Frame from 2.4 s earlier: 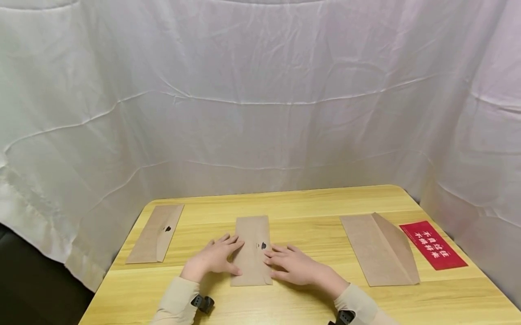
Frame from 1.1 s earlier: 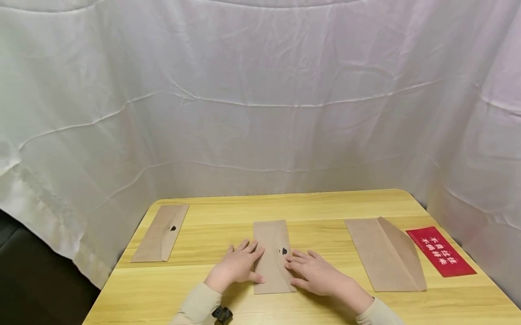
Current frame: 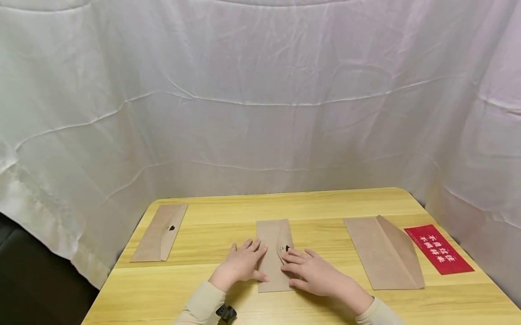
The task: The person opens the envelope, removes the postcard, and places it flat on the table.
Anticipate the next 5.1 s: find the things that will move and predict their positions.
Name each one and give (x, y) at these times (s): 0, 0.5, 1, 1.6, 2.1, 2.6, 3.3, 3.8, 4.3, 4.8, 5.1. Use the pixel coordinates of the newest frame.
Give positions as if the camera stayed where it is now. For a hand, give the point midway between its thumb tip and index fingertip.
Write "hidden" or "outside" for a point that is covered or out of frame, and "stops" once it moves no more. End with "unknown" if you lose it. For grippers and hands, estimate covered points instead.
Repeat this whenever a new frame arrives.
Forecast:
right hand: (287, 276) (289, 273) (299, 258) (309, 258) (306, 256) (303, 252) (303, 251) unknown

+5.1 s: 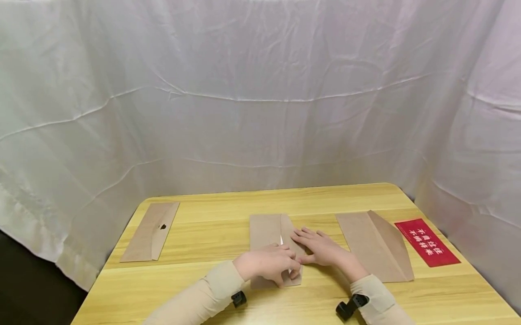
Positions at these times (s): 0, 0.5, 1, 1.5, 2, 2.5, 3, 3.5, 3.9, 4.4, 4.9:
white postcard with printed text: (282, 241) (282, 241) (282, 241) (287, 246) (288, 248) (289, 251) (290, 249) (289, 246) (289, 246) (293, 246) (296, 247)

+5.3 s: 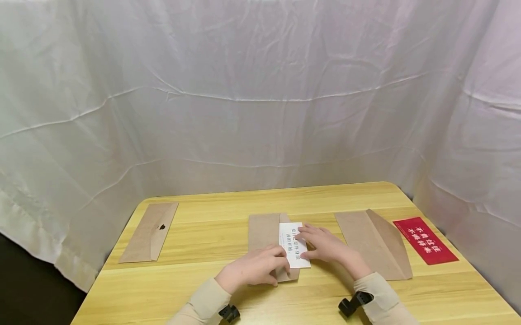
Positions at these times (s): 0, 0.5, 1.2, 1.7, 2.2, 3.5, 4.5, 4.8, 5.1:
white postcard with printed text: (292, 246) (292, 244) (292, 243) (292, 243) (292, 245) (296, 244) (303, 242) stops
right hand: (300, 246) (297, 237) (289, 226) (289, 224) (291, 225) (296, 227) (301, 224) stops

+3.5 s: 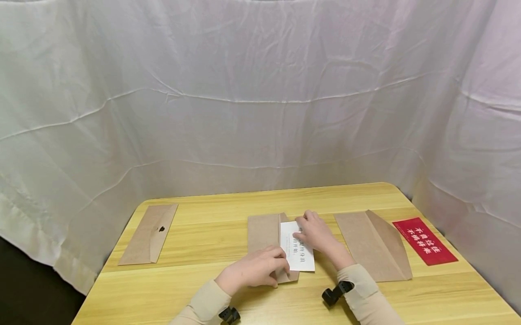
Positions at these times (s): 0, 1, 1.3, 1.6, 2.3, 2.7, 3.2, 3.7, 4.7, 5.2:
white postcard with printed text: (296, 246) (303, 243) (305, 243) (306, 243) (310, 241) (314, 240) (320, 239) (321, 241) (319, 244) (318, 246)
right hand: (296, 228) (300, 225) (302, 224) (303, 224) (307, 223) (310, 222) (315, 222) (317, 224) (315, 227) (314, 229)

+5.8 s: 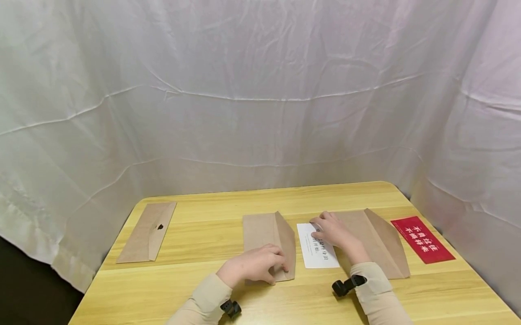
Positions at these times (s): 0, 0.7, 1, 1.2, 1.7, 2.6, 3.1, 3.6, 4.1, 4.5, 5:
left hand: (282, 278) (283, 264) (273, 258) (264, 256) (237, 253) (192, 235) (172, 233) (154, 233) (147, 238) (146, 241) (148, 246)
right hand: (312, 227) (311, 219) (307, 217) (302, 219) (287, 228) (257, 255) (241, 262) (222, 267) (204, 271) (193, 275) (182, 273)

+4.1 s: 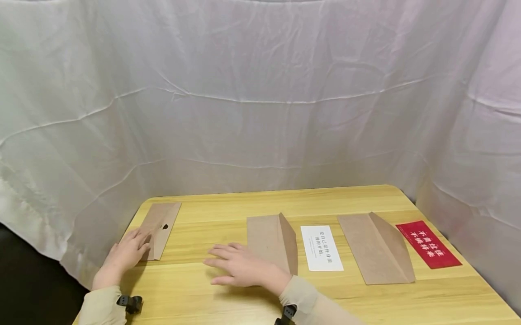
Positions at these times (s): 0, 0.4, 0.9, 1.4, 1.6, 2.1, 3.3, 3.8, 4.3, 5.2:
brown paper envelope: (153, 231) (153, 231) (157, 232) (161, 236) (163, 239) (168, 244) (178, 250) (180, 253) stops
left hand: (152, 237) (151, 241) (153, 245) (158, 250) (159, 252) (164, 258) (175, 261) (176, 265) stops
right hand: (208, 271) (197, 275) (186, 273) (175, 277) unknown

